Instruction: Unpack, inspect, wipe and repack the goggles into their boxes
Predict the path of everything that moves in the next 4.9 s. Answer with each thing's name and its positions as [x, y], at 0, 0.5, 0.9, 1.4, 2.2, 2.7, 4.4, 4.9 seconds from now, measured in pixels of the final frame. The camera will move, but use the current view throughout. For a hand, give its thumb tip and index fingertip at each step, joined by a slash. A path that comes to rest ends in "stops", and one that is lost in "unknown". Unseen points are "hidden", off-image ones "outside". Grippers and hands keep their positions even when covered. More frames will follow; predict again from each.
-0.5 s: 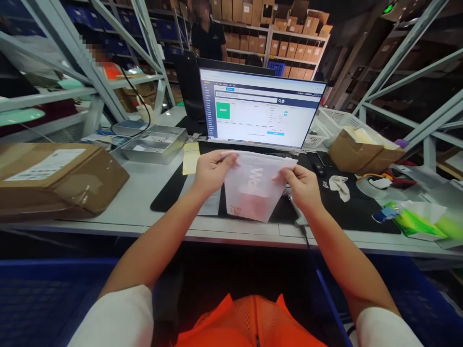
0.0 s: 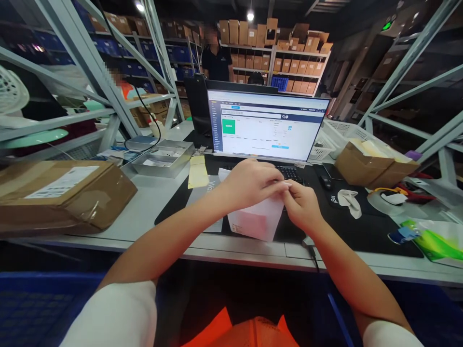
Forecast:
frosted zip bag with slider: [257, 212] [287, 184] [282, 202] [275, 183] [275, 183] [275, 183] [283, 205] [267, 193]
frosted Wakening bag with hang hole: [204, 200] [204, 200] [212, 187] [232, 191] [244, 197] [252, 208] hidden [209, 229]
white flat packet: [255, 222] [287, 201] [283, 217] [282, 215] [278, 211] hidden [281, 215] [271, 209]
left hand: [288, 184]/[280, 185] [238, 152]/[240, 154] [217, 171]/[211, 173] [225, 185]/[229, 182] [221, 191]/[225, 189] [257, 196]/[249, 200] unknown
right hand: [277, 185]/[272, 191] [312, 163]/[307, 168] [290, 174]/[289, 181] [255, 192]/[254, 181] [271, 196]/[274, 201] [268, 197]/[268, 205] [285, 181]/[286, 172] [284, 175]/[287, 160]

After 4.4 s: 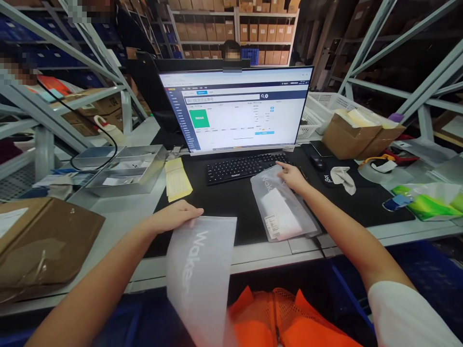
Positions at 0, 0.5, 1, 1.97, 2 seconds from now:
frosted zip bag with slider: [281, 203] [263, 207] [243, 203] [249, 214] [249, 214]
white flat packet: [279, 212] [271, 220] [253, 215] [252, 221] [251, 220]
right hand: [278, 174]/[276, 163] [278, 176]/[278, 155] [253, 172]/[254, 156] [256, 186]/[261, 185] [256, 185]/[261, 186]

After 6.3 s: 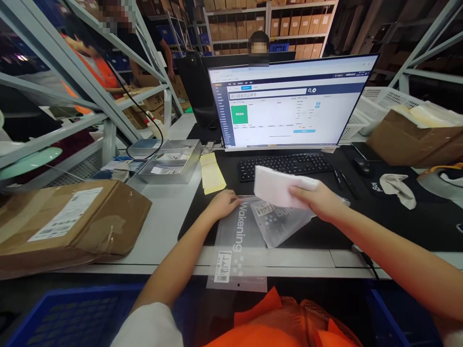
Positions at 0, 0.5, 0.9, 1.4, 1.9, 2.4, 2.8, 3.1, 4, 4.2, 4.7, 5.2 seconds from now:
frosted Wakening bag with hang hole: [239, 243] [240, 245] [240, 242] [243, 240] [237, 225] [251, 183] [281, 203] [280, 209] [344, 180] [407, 115] [349, 156] [337, 164]
white flat packet: [284, 188] [247, 180] [247, 180] [253, 177] [258, 165] [271, 152] [297, 174] [290, 179] [311, 199] [314, 185] [306, 164] [320, 188]
left hand: [241, 198]/[238, 205] [233, 200]/[237, 202] [233, 199]/[236, 201] [233, 197]/[231, 200] [234, 204]/[229, 208] [235, 194]/[229, 194] [266, 200]/[259, 201] [269, 176]/[261, 176] [303, 139]/[272, 79] [265, 158]/[258, 143] [279, 135]/[264, 146] [273, 177]/[259, 183]
right hand: [287, 189]/[282, 184] [252, 181]/[253, 179] [252, 182]/[255, 181] [258, 177]/[258, 176] [270, 161]/[265, 159] [288, 84]/[292, 117] [263, 145]/[298, 141] [284, 168]/[290, 169] [324, 134]/[331, 134] [397, 45]/[380, 70] [393, 172]/[379, 177] [414, 152]/[382, 159]

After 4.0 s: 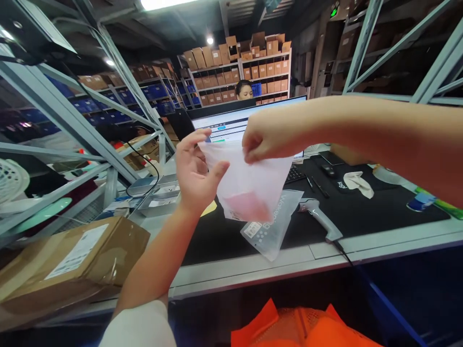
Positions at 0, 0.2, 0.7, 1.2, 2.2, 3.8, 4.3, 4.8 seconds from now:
frosted Wakening bag with hang hole: [250, 181] [249, 153] [278, 167] [279, 173] [258, 202] outside hidden hidden
white flat packet: [247, 196] [247, 187] [255, 176] [271, 191] [262, 220] outside hidden hidden
left hand: [228, 165]/[211, 140] [224, 177]/[224, 168] [229, 163]/[225, 170] [240, 190]/[234, 196] [239, 164]/[244, 170] unknown
right hand: [249, 159]/[255, 158] [255, 123]/[262, 128] [313, 172]/[312, 177] [310, 159]/[302, 165] [251, 163]/[253, 165] unknown

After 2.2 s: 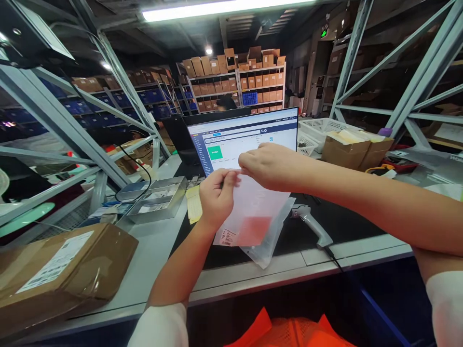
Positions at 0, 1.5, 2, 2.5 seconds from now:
frosted Wakening bag with hang hole: [250, 208] outside hidden hidden
white flat packet: [253, 226] outside hidden hidden
right hand: [243, 170]/[246, 172] outside unknown

